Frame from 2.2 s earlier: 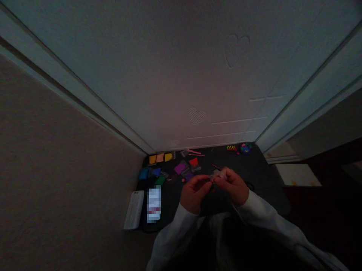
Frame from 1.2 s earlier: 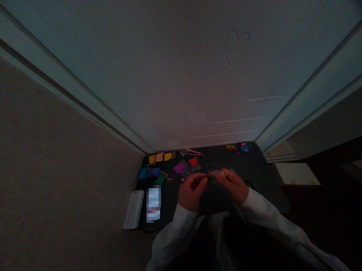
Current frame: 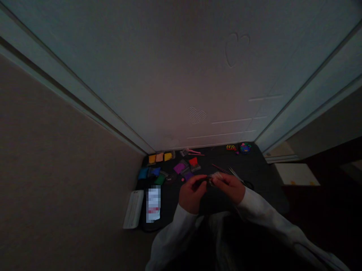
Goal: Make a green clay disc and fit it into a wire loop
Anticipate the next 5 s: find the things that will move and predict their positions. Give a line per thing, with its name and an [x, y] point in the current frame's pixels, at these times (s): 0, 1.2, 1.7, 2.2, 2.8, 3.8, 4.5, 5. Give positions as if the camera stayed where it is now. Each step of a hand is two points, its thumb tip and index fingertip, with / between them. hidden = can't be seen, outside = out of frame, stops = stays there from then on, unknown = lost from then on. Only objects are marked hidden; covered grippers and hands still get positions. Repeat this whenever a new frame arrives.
small clear plastic bag: [215, 178] [231, 173] [225, 173] [223, 174] [221, 175] [215, 184] stops
left hand: [206, 183]/[206, 177] [211, 177]/[208, 176] [215, 173]/[217, 169] [221, 181]/[221, 173] [218, 182]/[219, 170] [214, 183]/[212, 181] [215, 185]/[214, 185] [215, 185]/[212, 186]
right hand: [215, 181]/[209, 183] [230, 175]/[227, 174] [230, 173]/[224, 176] [228, 173]/[226, 177] [222, 179]/[222, 182] [219, 184]/[220, 185] [220, 181]/[222, 183] [218, 178]/[220, 181]

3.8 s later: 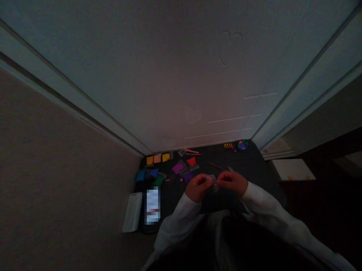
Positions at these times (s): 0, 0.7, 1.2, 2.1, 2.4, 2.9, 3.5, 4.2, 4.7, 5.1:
small clear plastic bag: [213, 183] [214, 184] [214, 182] [212, 184] [209, 181] [208, 178] stops
left hand: [212, 181]/[210, 180] [213, 183]/[212, 184] [213, 184]/[210, 185] [210, 179]/[212, 184] [204, 175]/[205, 181] [200, 173]/[204, 177] [210, 188]/[204, 170] [207, 176]/[206, 175] [208, 177]/[207, 175] [209, 179]/[207, 176]
right hand: [216, 183]/[218, 184] [218, 180]/[220, 182] [216, 177]/[218, 179] [215, 177]/[219, 180] [216, 173]/[218, 177] [222, 174]/[213, 169] [224, 175]/[216, 171] [213, 180]/[211, 175] [213, 181]/[211, 174] [215, 180]/[209, 176]

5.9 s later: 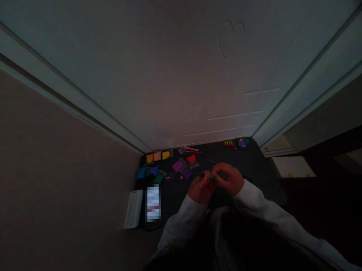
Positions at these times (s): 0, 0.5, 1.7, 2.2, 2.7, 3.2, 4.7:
small clear plastic bag: [208, 176] [210, 176] [209, 174] [207, 176] [200, 178] [194, 180] [188, 185]
right hand: [215, 175]/[213, 176] [215, 175]/[215, 175] [217, 170]/[211, 166] [214, 172]/[211, 169] [218, 168]/[216, 167] [221, 169]/[219, 168] [196, 187]/[195, 187]

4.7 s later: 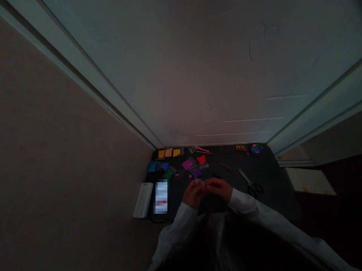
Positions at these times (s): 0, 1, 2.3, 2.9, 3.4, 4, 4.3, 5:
small clear plastic bag: [200, 184] [208, 184] [213, 188] [209, 183] [215, 187] [195, 175] [186, 151] [186, 151]
left hand: [203, 186]/[200, 184] [209, 187]/[207, 185] [212, 191]/[209, 189] [208, 182]/[205, 187] [209, 183]/[212, 187] [192, 171]/[190, 177] [184, 160]/[183, 161] unknown
right hand: [208, 187]/[205, 186] [214, 187]/[214, 187] [217, 185]/[214, 188] [210, 186]/[214, 187] [217, 182]/[221, 184] [224, 180]/[225, 180] [226, 183]/[224, 175] [215, 172]/[214, 171]

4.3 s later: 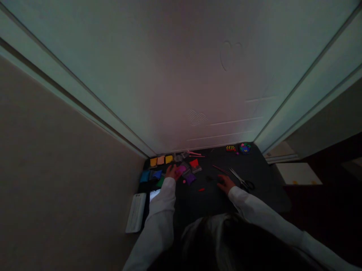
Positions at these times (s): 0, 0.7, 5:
right hand: [219, 185]/[217, 177] [207, 175]/[207, 174] unknown

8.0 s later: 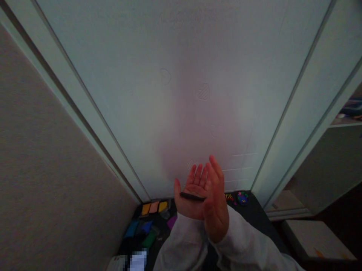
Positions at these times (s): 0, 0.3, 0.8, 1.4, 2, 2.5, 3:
dark clay piece: [192, 197] [194, 204] [222, 249] [216, 250] hidden hidden hidden
left hand: [176, 180]/[194, 166] [177, 183]/[194, 171] [196, 251]/[195, 243] [193, 257]/[192, 253] [191, 256]/[190, 252] [189, 257]/[188, 254] [187, 259]/[184, 258]
right hand: [207, 201]/[210, 167] [197, 212]/[192, 196] [223, 250]/[219, 246] [227, 184]/[226, 179] [203, 249]/[203, 234] [200, 252]/[202, 232] [202, 254]/[204, 234]

